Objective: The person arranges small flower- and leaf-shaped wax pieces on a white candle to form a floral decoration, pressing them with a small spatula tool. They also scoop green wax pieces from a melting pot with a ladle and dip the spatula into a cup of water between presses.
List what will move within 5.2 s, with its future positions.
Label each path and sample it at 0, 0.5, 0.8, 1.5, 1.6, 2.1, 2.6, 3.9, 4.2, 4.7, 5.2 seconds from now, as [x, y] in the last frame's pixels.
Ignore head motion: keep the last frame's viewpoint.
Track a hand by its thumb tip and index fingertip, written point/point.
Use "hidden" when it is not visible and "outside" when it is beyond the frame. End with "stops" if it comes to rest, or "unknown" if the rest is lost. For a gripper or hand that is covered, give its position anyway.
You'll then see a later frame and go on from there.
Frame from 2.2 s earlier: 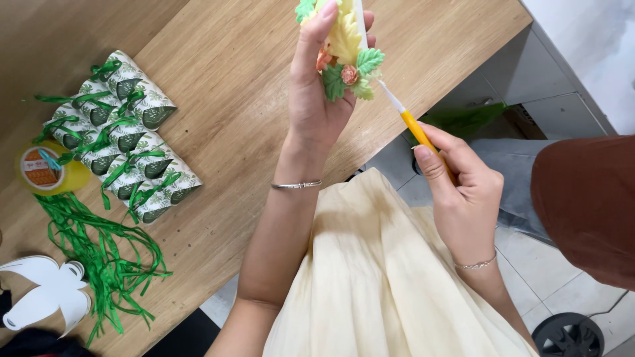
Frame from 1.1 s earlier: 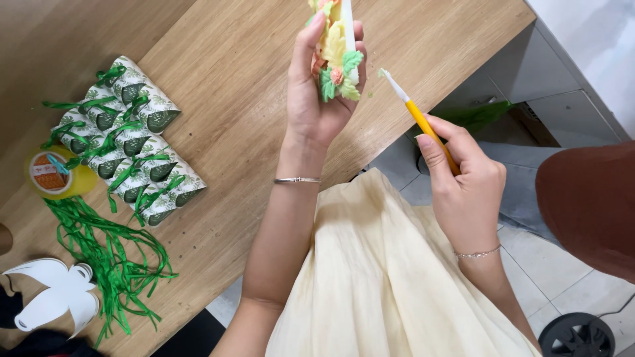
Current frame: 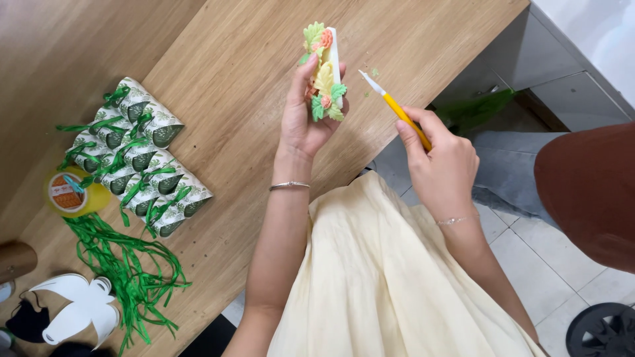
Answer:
white wax candle with floral decoration: [324, 72] [263, 106] [260, 98] stops
yellow-handled spatula tool: [402, 115] [410, 110] [403, 112] [375, 144] [368, 143] [369, 139] [376, 142] [358, 153] [352, 158] [348, 168] [355, 168]
left hand: [310, 60]/[329, 57] [274, 100]/[245, 97] [288, 79]/[255, 70] [391, 142]/[386, 137] [389, 143]/[384, 139] [398, 138]/[391, 135] [403, 143]/[397, 141] [389, 155]/[379, 150] [386, 162]/[374, 153] [383, 170]/[373, 160] [392, 173]/[384, 161]
right hand: [400, 120]/[406, 109] [419, 119]/[404, 128] [416, 120]/[395, 134] [435, 121]/[419, 118] [430, 127]/[415, 126] [442, 129]/[428, 130] [449, 130]/[434, 138] [422, 148]/[431, 136] [422, 152]/[425, 144] [430, 157]/[425, 150] [423, 160]/[430, 152]

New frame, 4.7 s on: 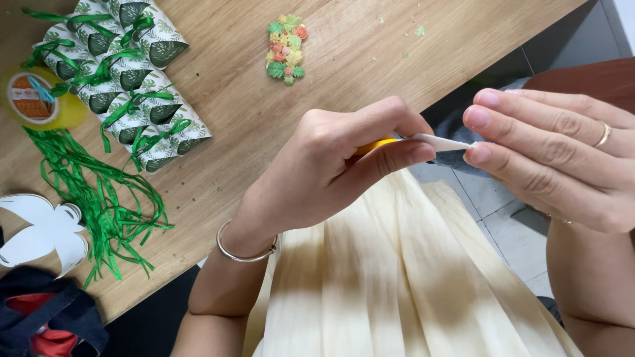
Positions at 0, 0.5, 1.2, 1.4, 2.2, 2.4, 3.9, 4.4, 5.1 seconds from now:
yellow-handled spatula tool: [385, 144] [393, 145] [393, 132] [391, 130] [386, 106] [429, 96] outside outside outside
left hand: [427, 153]/[416, 139] [437, 159]/[429, 143] [429, 140]/[426, 128] [425, 137]/[417, 128] [392, 76]/[398, 77] [426, 78]/[428, 75] [369, 126]/[359, 99] [348, 133]/[338, 132] [341, 129]/[345, 132]
right hand: [474, 147]/[473, 139] [464, 149]/[479, 141] [464, 137]/[473, 119] [459, 138]/[469, 118] [418, 84]/[401, 88] [417, 98]/[418, 91] outside outside outside

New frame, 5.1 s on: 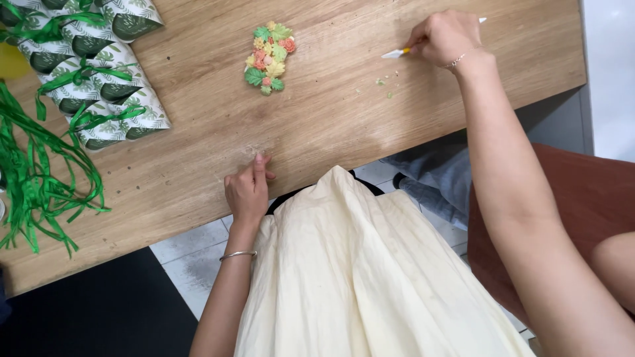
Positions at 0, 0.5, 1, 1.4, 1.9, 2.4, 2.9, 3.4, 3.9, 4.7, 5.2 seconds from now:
yellow-handled spatula tool: [427, 42] [433, 78] [407, 113] [390, 103] [403, 104] [405, 102] [379, 114] [380, 103] [353, 123] [423, 87] [418, 91]
right hand: [414, 49]/[410, 44] [422, 83]/[421, 78] [402, 116]/[404, 120] [387, 103]/[389, 107] [400, 103]/[404, 103] [402, 100]/[408, 108] [379, 108]/[387, 110] [377, 99]/[382, 102] [351, 117]/[357, 119] [415, 84]/[421, 89] [397, 85]/[405, 86]

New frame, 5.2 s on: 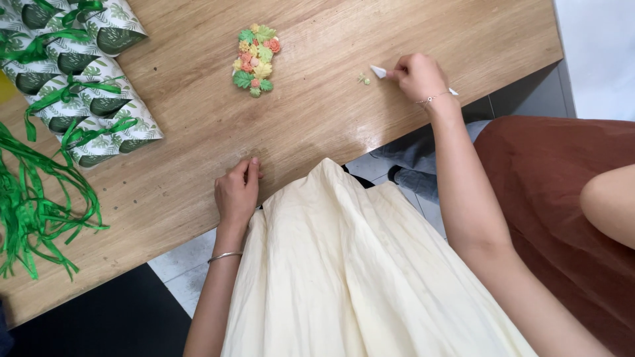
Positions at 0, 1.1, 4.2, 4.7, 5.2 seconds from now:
yellow-handled spatula tool: [409, 80] [416, 103] hidden outside outside
left hand: [256, 159]/[258, 168] [262, 153]/[259, 148] unknown
right hand: [386, 77]/[395, 77] [405, 88]/[410, 94] outside outside outside

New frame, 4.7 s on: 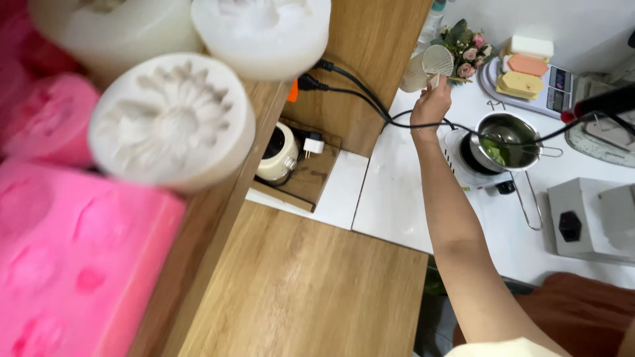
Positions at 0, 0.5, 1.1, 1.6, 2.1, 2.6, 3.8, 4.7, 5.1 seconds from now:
yellow-handled spatula tool: [434, 87] [391, 225] outside outside outside outside outside outside outside
ribbed glass cup with stick: [429, 66] [376, 206] outside outside outside outside outside outside outside
right hand: [429, 90]/[432, 78] [386, 212]/[387, 209] outside outside outside outside outside outside outside

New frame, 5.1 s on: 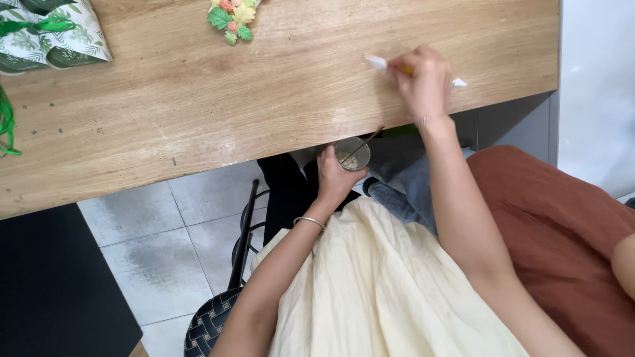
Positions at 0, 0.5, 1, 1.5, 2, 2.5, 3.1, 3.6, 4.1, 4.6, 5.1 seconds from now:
yellow-handled spatula tool: [413, 71] [385, 132] [419, 189] [486, 150] [469, 109] [453, 65] stops
ribbed glass cup with stick: [351, 155] [352, 156] [366, 162] [415, 108] [438, 46] [457, 23] stops
left hand: [366, 169]/[339, 140] [366, 170]/[339, 139] [373, 180]/[359, 141] [414, 132]/[411, 80] [436, 76]/[436, 21] [391, 76]/[391, 75] [384, 84]/[425, 104] [251, 46]/[247, 34] [304, 69]/[297, 66] [301, 72]/[293, 70] [286, 55]/[280, 59]
right hand: [392, 75]/[390, 70] [374, 148]/[367, 147] [402, 185]/[394, 178] [450, 143]/[450, 130] [447, 118]/[458, 101] [466, 78]/[445, 81] [381, 137]/[388, 89] [373, 83]/[385, 90] [432, 81]/[448, 84] [452, 81]/[459, 84] [438, 117]/[450, 111]

